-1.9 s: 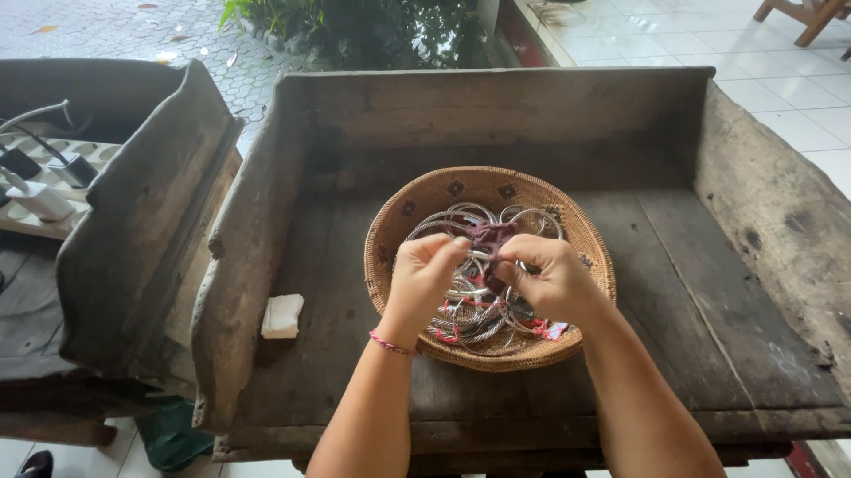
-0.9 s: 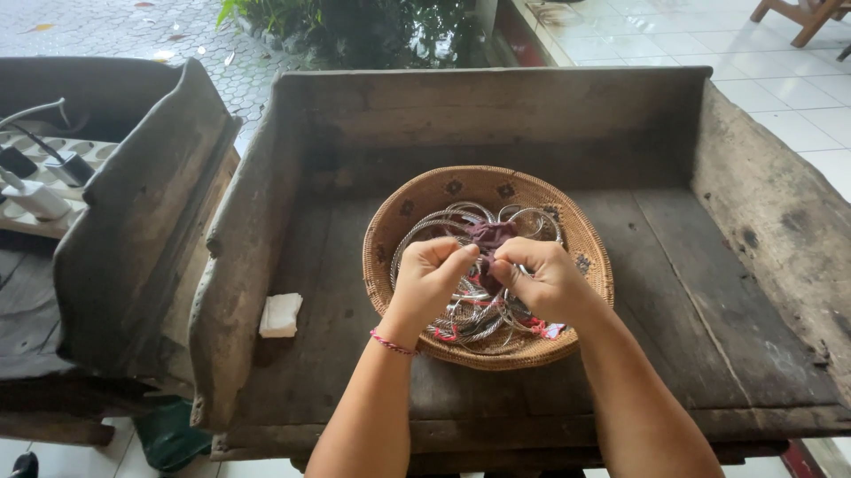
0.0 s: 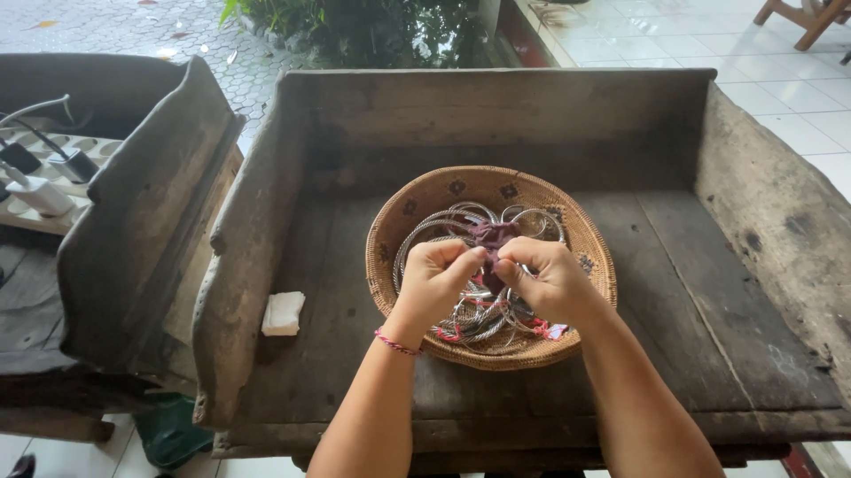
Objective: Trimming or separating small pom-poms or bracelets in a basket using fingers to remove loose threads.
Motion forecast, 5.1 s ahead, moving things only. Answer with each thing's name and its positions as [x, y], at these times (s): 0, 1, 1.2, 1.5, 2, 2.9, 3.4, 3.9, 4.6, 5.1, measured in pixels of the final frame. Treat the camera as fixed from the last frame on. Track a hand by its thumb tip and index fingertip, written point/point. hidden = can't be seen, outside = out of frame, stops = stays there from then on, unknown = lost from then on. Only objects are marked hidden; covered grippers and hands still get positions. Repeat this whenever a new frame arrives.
left hand: [483, 252]/[470, 280] [479, 248]/[464, 278] [466, 238]/[454, 269] [462, 239]/[454, 271] [463, 239]/[455, 270] [466, 237]/[459, 270] [473, 238]/[464, 271] [457, 236]/[452, 267] stops

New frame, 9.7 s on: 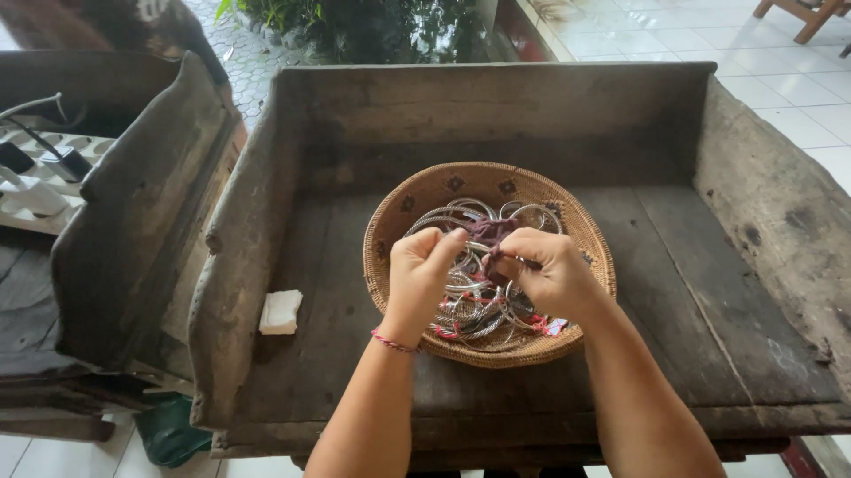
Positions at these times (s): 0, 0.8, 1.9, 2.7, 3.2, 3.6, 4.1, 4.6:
left hand: [462, 233]/[449, 268] [475, 239]/[460, 271] [474, 238]/[460, 269] [465, 235]/[455, 266] [466, 237]/[453, 269] [466, 237]/[451, 269] [473, 245]/[464, 273] [477, 247]/[463, 277]

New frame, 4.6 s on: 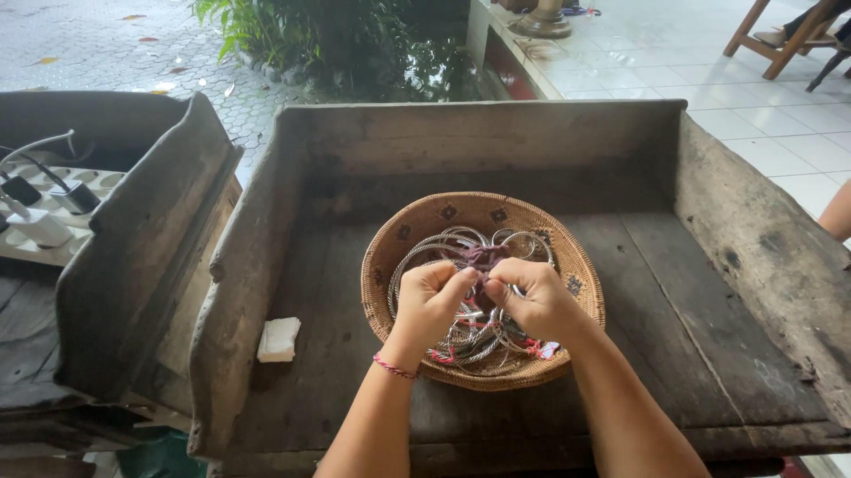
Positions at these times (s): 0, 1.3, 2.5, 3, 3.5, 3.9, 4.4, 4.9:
silver bangle: [480, 284] [476, 286] [476, 285] [481, 286] [488, 301] [469, 276] stops
small maroon cloth: [484, 291] [480, 292] [480, 291] [482, 293] [496, 278] [487, 283] stops
left hand: [470, 272]/[457, 301] [472, 271]/[455, 301] [471, 271]/[458, 299] [479, 275]/[468, 302] [473, 271]/[482, 294] [453, 265]/[456, 288] [463, 265]/[457, 295] [470, 265]/[450, 298]
right hand: [488, 284]/[487, 301] [486, 284]/[484, 301] [481, 283]/[481, 295] [481, 287]/[478, 295] [496, 272]/[495, 283] [486, 278]/[484, 284] stops

